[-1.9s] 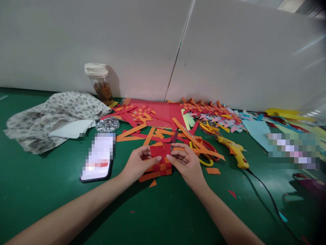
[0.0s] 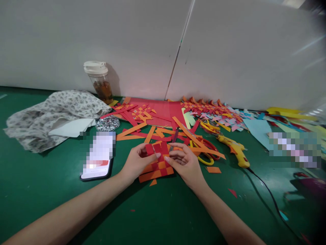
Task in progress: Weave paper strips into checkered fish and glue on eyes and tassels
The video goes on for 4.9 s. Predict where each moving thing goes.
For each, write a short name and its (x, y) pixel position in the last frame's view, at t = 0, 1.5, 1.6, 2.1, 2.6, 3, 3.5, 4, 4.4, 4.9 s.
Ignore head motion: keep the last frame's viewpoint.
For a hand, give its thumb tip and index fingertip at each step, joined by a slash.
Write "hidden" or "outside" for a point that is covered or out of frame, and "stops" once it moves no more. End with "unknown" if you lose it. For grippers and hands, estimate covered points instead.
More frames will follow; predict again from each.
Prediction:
red and orange woven paper piece: (157, 163) (167, 166) (167, 166) (168, 166) (168, 165) (166, 162) (165, 162) (163, 162) stops
left hand: (162, 154)/(156, 152) (164, 160)/(160, 153) (164, 159)/(160, 154) (163, 160)/(160, 155) (163, 160)/(159, 156) (163, 160)/(159, 153) (163, 159)/(159, 157) (164, 159)/(158, 157) (163, 158)/(160, 154) (162, 156)/(157, 154)
right hand: (166, 156)/(169, 146) (166, 156)/(172, 143) (167, 155)/(172, 143) (165, 157)/(171, 143) (166, 157)/(172, 142) (168, 155)/(175, 141) (167, 155)/(173, 142) stops

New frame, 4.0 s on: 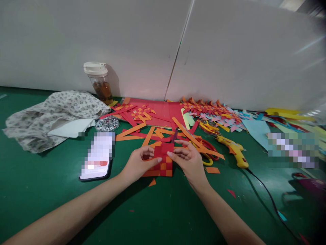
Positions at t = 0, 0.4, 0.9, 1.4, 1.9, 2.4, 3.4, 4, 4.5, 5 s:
left hand: (163, 159)/(157, 157) (162, 158)/(159, 155) (161, 156)/(156, 155) (161, 157)/(160, 155) (162, 158)/(157, 147) (158, 162)/(160, 159) (159, 152)/(155, 155) (162, 155)/(158, 151) stops
right hand: (169, 152)/(175, 143) (167, 154)/(173, 142) (167, 153)/(173, 144) (168, 153)/(173, 145) (166, 155)/(171, 148) stops

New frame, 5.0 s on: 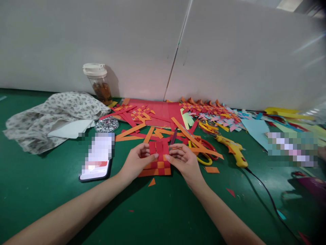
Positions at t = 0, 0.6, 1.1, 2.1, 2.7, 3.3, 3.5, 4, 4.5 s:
red and orange woven paper piece: (158, 161) (161, 164) (161, 164) (160, 164) (158, 160) (157, 160) (158, 159) (157, 161) (160, 167)
left hand: (160, 155)/(156, 150) (159, 153)/(155, 153) (160, 155)/(155, 152) (161, 159)/(153, 153) (158, 154)/(150, 150) (158, 153)/(150, 150) (157, 153)/(148, 150) (158, 155)/(150, 151) (161, 161)/(153, 155)

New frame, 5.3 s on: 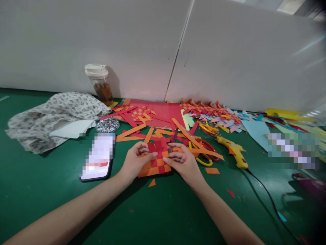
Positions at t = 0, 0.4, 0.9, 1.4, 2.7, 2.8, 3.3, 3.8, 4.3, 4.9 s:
red and orange woven paper piece: (157, 161) (158, 162) (161, 168) (161, 166) (165, 167) (165, 167) (164, 168) (164, 162) (161, 154) (162, 150)
left hand: (158, 154)/(149, 151) (160, 156)/(150, 152) (163, 163)/(155, 153) (163, 160)/(154, 152) (162, 159)/(158, 154) (163, 159)/(158, 153) (162, 158)/(157, 153) (161, 158)/(153, 145) (158, 152)/(151, 142) (158, 159)/(157, 150)
right hand: (163, 158)/(169, 146) (163, 161)/(169, 146) (164, 157)/(170, 144) (164, 158)/(170, 145) (167, 155)/(174, 143) (166, 156)/(173, 143) (164, 159)/(171, 144) (169, 153)/(178, 142) (166, 155)/(173, 150) (172, 154)/(173, 147)

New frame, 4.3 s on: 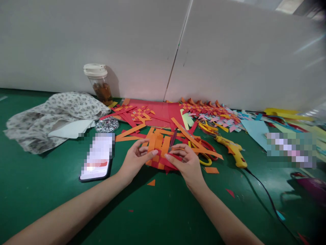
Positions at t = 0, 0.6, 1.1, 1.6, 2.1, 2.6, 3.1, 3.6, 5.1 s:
red and orange woven paper piece: (160, 154) (161, 150) (161, 151) (161, 152) (160, 152) (159, 158) (157, 160) (158, 161) (155, 157)
left hand: (157, 152)/(150, 141) (157, 159)/(156, 149) (158, 158)/(159, 149) (158, 159)/(159, 150) (158, 152)/(160, 151) (162, 159)/(163, 153) (161, 156)/(159, 158) (159, 154)/(156, 156) (160, 156)/(157, 147)
right hand: (166, 155)/(172, 149) (171, 154)/(172, 147) (173, 154)/(171, 147) (174, 154)/(170, 150) (171, 155)/(168, 147) (166, 157)/(169, 146) (161, 164)/(166, 146) (165, 156)/(170, 145) (165, 155)/(171, 142)

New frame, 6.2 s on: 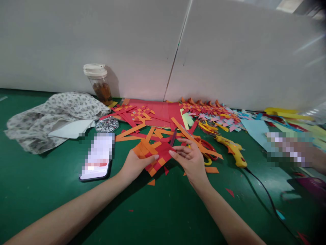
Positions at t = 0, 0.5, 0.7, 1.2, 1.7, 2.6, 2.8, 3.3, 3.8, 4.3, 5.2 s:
red and orange woven paper piece: (155, 157) (155, 157) (155, 158) (156, 160) (156, 164) (160, 168) (158, 167) (155, 165) (156, 166) (157, 169) (158, 172)
left hand: (159, 155)/(156, 148) (159, 156)/(156, 147) (159, 156)/(157, 147) (161, 158)/(159, 150) (161, 160)/(160, 153) (159, 180)/(164, 160) (158, 198)/(166, 169) (155, 203)/(164, 174) (155, 201)/(165, 174) (153, 156)/(157, 157) (159, 157)/(158, 158)
right hand: (171, 151)/(179, 141) (168, 153)/(176, 141) (165, 157)/(171, 142) (165, 157)/(171, 143) (163, 158)/(166, 148) (161, 161)/(162, 154) (161, 161)/(162, 153) (160, 161)/(161, 154) (164, 159)/(164, 153) stops

